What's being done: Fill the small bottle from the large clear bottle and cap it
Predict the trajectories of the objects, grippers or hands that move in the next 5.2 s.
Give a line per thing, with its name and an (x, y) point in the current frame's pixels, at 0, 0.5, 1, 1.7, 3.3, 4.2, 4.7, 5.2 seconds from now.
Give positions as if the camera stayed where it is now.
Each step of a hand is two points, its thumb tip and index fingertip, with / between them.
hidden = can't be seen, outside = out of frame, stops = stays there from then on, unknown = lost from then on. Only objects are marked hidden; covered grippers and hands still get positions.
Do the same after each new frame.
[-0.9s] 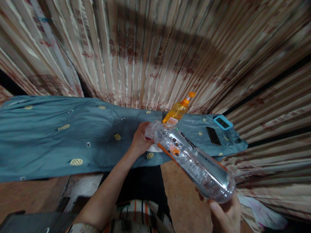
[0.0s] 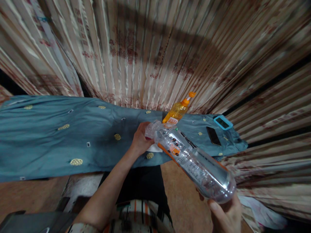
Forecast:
large clear plastic bottle: (192, 161) (191, 162) (192, 162) (191, 163) (189, 163) (185, 163) stops
right hand: (200, 193)/(217, 170) (202, 195)/(218, 172) (203, 193)/(218, 169) (202, 195)/(219, 170) (204, 194)/(216, 169) (194, 199)/(218, 169) (197, 200)/(218, 169) (195, 202)/(219, 170)

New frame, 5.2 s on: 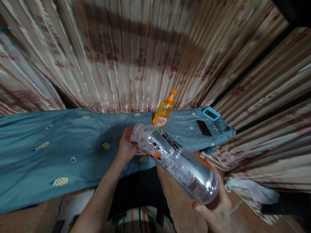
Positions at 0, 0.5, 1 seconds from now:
right hand: (187, 201)/(207, 163) (189, 199)/(206, 165) (185, 201)/(207, 169)

